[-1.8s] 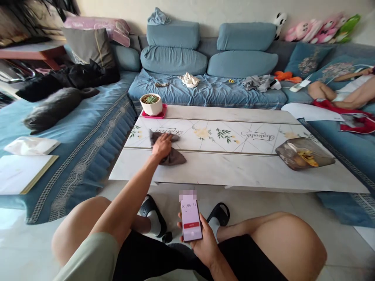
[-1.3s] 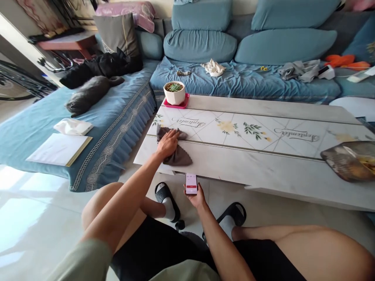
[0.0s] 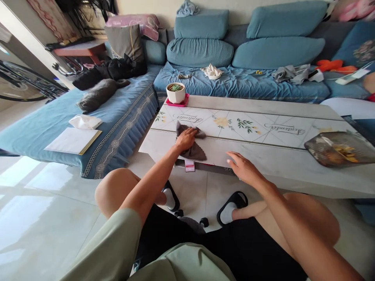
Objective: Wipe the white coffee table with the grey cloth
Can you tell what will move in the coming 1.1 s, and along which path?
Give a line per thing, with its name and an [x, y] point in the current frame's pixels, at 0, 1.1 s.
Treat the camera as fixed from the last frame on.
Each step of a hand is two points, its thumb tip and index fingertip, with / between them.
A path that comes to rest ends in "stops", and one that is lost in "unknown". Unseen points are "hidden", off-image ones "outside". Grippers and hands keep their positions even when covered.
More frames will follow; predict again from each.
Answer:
left hand: [191, 137]/[195, 130] [198, 139]/[203, 133]
right hand: [231, 160]/[226, 154] [225, 168]/[221, 157]

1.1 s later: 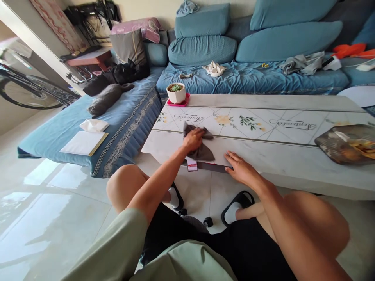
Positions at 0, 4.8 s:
grey cloth: [199, 144] [191, 124]
left hand: [199, 138]/[203, 131] [189, 117]/[191, 112]

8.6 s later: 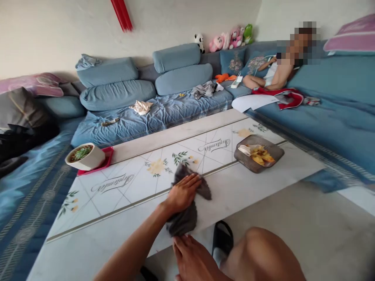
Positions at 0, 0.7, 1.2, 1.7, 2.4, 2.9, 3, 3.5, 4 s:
grey cloth: [186, 203] [164, 196] [130, 244] [155, 235] [166, 229] [93, 243] [128, 228] [75, 259] [145, 225]
left hand: [192, 192]/[201, 182] [163, 184]/[168, 173] [122, 233]/[126, 214] [154, 227]/[152, 210] [163, 216]/[162, 201] [83, 235]/[84, 221] [119, 220]/[121, 206] [65, 244]/[71, 227] [124, 230]/[124, 206]
right hand: [172, 268]/[169, 242] [181, 279]/[175, 252] unknown

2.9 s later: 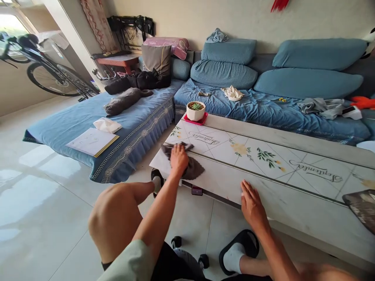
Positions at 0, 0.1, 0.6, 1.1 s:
grey cloth: [185, 162] [207, 171] [175, 162] [230, 178]
left hand: [184, 154]/[184, 147] [206, 163]/[207, 155] [176, 152]/[177, 145] [218, 170]/[220, 157]
right hand: [242, 195]/[240, 182] [242, 195]/[240, 182] [241, 195]/[240, 182] [220, 183]/[227, 168]

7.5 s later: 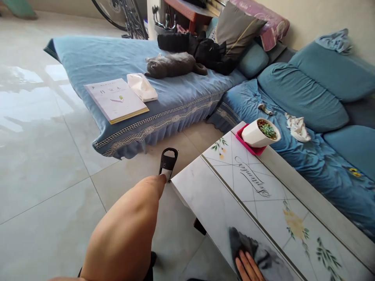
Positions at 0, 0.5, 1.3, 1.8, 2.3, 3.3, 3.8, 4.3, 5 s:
grey cloth: hidden [223, 227] [252, 245] [226, 189] [238, 215] [249, 252] [234, 216] [216, 186] [239, 236]

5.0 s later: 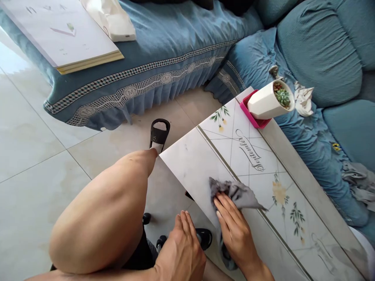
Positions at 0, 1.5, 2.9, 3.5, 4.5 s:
grey cloth: [231, 209] [269, 210] [274, 262] [258, 255] [271, 251]
left hand: [199, 244]/[194, 223] [175, 221]/[176, 221] [216, 206]/[223, 199] [215, 207]/[225, 201] [214, 216]/[226, 208]
right hand: [218, 211]/[212, 196] [282, 190]/[278, 178] [255, 252]/[259, 234] [255, 244]/[255, 225] [268, 239]/[263, 218]

